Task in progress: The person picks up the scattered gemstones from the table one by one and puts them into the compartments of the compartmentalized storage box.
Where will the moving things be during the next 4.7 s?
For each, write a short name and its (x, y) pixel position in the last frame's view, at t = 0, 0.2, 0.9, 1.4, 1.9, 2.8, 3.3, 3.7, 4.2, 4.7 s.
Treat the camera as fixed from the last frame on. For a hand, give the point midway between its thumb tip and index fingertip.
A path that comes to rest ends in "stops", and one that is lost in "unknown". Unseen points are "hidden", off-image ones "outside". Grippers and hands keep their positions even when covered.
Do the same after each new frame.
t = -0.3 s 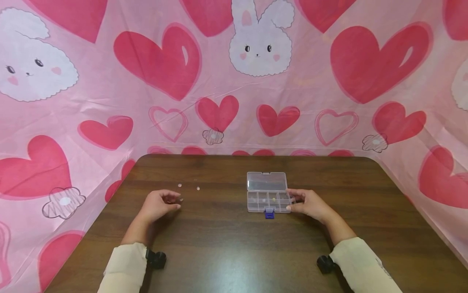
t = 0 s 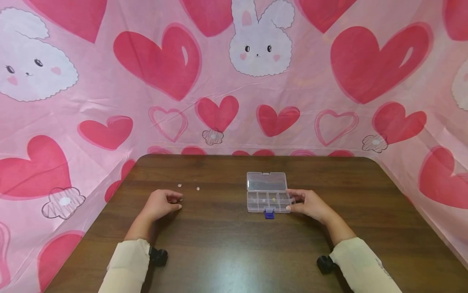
small grey-green gemstone: (181, 200) (181, 200) (190, 201) (197, 199) (204, 199) (226, 198) (238, 197) (247, 195) (256, 194) (265, 194)
left hand: (180, 204) (181, 204) (190, 202) (196, 200) (204, 198) (227, 200) (240, 198) (248, 197) (258, 195) (266, 196)

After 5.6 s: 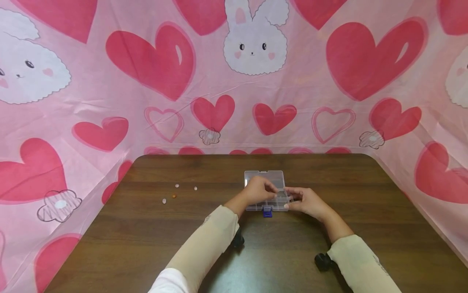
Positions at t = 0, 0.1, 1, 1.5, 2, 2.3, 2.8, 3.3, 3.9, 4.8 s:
left hand: (278, 196) (278, 196) (276, 196) (267, 200) (260, 203) (254, 203) (243, 203) (232, 201) (218, 200) (200, 191)

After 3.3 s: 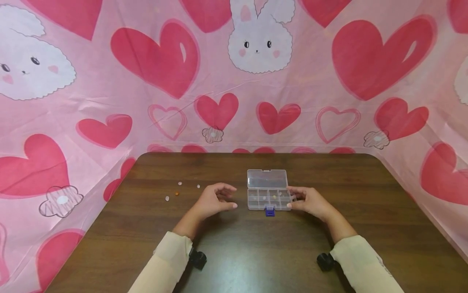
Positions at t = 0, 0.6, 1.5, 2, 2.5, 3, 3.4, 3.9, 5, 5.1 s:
small pale pink gemstone: (198, 186) (198, 186) (198, 186) (198, 186) (198, 186) (200, 187) (202, 187) (208, 188) (229, 195) (232, 196)
left hand: (235, 200) (221, 199) (203, 189) (201, 187) (200, 188) (200, 188) (202, 189) (208, 189) (230, 197) (233, 198)

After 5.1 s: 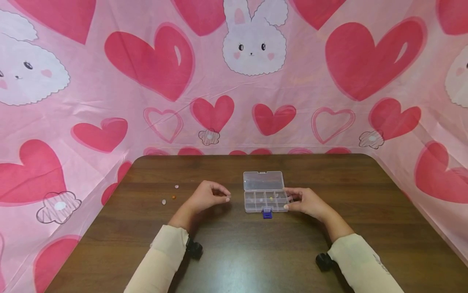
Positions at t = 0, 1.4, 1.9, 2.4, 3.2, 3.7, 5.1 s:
small pale pink gemstone: (229, 198) (249, 202) stops
left hand: (229, 200) (247, 205) (245, 206) (237, 204) (221, 206) (210, 207) (175, 201)

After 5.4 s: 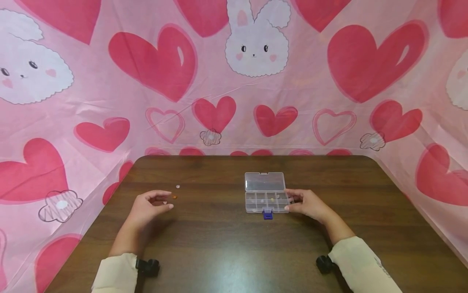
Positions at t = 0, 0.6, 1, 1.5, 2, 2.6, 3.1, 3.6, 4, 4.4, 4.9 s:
round whitish gemstone: (165, 202) (165, 202) (165, 202) (165, 202) (166, 200) (170, 199) (177, 199) (184, 198) (190, 198) (194, 198) (201, 198)
left hand: (169, 201) (163, 203) (164, 205) (165, 205) (165, 203) (169, 202) (176, 202) (183, 201) (190, 201) (193, 201) (201, 201)

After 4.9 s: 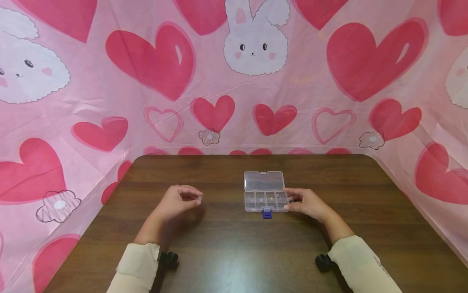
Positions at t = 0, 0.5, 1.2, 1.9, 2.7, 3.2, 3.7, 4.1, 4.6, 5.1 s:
round whitish gemstone: (200, 198) (207, 199) (216, 198) (229, 200) (243, 203) (249, 202) (254, 202) (258, 202) (260, 207) (260, 207)
left hand: (200, 200) (208, 202) (217, 201) (230, 203) (244, 207) (250, 206) (255, 205) stops

